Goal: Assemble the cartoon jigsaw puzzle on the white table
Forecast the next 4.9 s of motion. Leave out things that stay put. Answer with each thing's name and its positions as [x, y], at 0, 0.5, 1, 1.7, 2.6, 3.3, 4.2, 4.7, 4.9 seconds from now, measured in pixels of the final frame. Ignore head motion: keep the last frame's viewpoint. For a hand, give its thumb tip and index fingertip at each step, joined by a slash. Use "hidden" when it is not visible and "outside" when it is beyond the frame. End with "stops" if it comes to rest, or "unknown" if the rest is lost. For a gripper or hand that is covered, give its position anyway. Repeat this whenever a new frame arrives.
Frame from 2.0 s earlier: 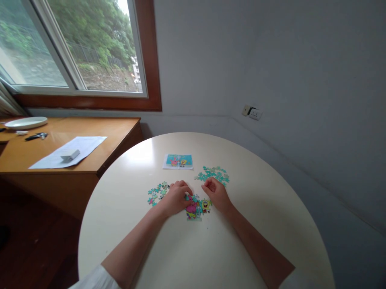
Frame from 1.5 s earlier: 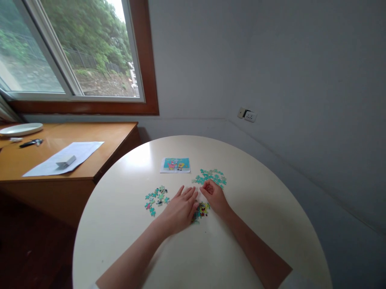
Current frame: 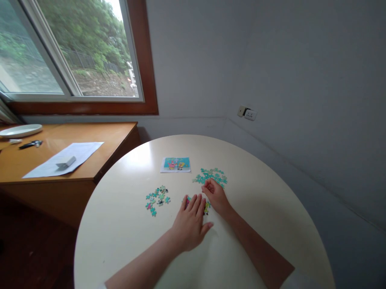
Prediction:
teal jigsaw piece: hidden hidden hidden [167, 198] [179, 193] [191, 195] [195, 193] stops
left hand: [213, 224]/[207, 199] [211, 218]/[208, 199] [179, 193]/[180, 192] [167, 202]/[168, 197] [174, 194]/[179, 193] [187, 199]/[189, 194] [187, 195]/[188, 191] [184, 191]/[185, 192] [183, 192]/[185, 192]
right hand: [202, 187]/[205, 188] [202, 186]/[205, 187] [201, 187]/[205, 188] [201, 187]/[205, 188] [201, 188]/[204, 188] [195, 197]/[189, 193] [196, 194]/[194, 191] stops

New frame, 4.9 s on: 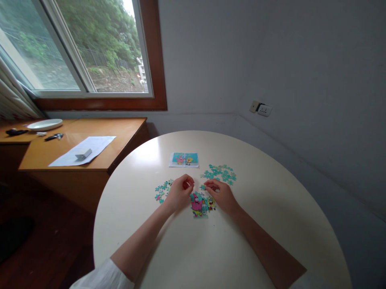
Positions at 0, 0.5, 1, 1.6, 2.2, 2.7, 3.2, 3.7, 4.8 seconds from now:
left hand: [191, 186]/[193, 186] [191, 187]/[193, 187] [190, 188]/[193, 187] [191, 188]/[193, 188] [189, 187]/[192, 187] [188, 185]/[191, 185] [184, 182]/[186, 182] [159, 170]/[160, 171] [155, 191]/[160, 187]

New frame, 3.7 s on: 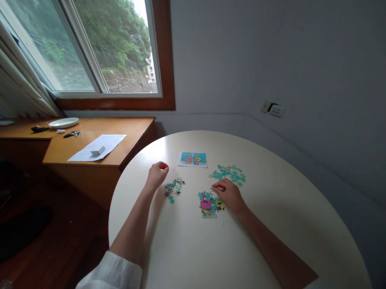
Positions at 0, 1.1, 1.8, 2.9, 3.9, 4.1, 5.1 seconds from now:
teal jigsaw piece with dark markings: [169, 186] [169, 186] [168, 185] [172, 164] [175, 160] stops
left hand: [169, 169]/[169, 169] [164, 188]/[169, 185] [163, 186]/[167, 185] [174, 164]/[172, 164] [179, 160]/[177, 158] [178, 160]/[178, 158] [181, 162]/[178, 159]

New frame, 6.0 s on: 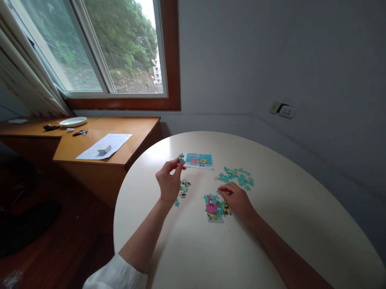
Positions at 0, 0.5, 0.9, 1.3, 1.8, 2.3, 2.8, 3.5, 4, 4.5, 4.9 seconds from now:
teal jigsaw piece with dark markings: [182, 158] [181, 158] [182, 158] [182, 158] [182, 158] [182, 158] [182, 158] [183, 159] [183, 158] [193, 167] [215, 187]
left hand: [184, 162]/[180, 159] [183, 162]/[181, 159] [184, 162]/[181, 160] [184, 162]/[181, 159] [184, 162]/[182, 159] [184, 162]/[182, 158] [184, 163]/[182, 159] [185, 163]/[182, 159] [185, 163]/[183, 159] [195, 171]/[193, 168] [215, 190]/[215, 188]

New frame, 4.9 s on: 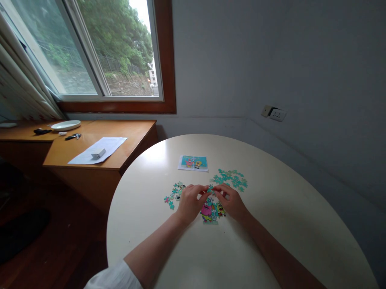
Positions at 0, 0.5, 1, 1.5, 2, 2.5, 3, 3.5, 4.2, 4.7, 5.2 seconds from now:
teal jigsaw piece with dark markings: [210, 189] [213, 194] [214, 194] [213, 199] [213, 199] [213, 199] [214, 193] stops
left hand: [210, 192]/[209, 190] [211, 197]/[212, 195] [211, 197]/[213, 196] [210, 207]/[204, 206] [210, 209]/[204, 207] [210, 209]/[204, 207] [209, 209]/[203, 207] [210, 209]/[205, 206] [211, 207]/[215, 206] [211, 208]/[213, 208] [205, 193]/[208, 196]
right hand: [215, 191]/[211, 191] [215, 193]/[214, 196] [216, 190]/[216, 196] [215, 195]/[217, 201] [215, 197]/[216, 201] [214, 197]/[214, 200] [215, 198]/[213, 192] [215, 198]/[213, 190] [222, 196]/[213, 198] [220, 197]/[212, 199] [221, 194]/[211, 192]

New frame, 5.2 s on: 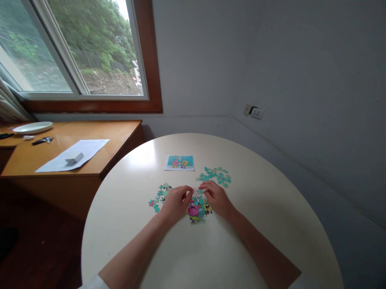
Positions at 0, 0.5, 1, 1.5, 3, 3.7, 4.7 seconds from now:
left hand: [191, 193]/[194, 195] [186, 189]/[186, 192] [183, 185]/[182, 188] [182, 188]/[178, 192] [191, 201]/[187, 201] stops

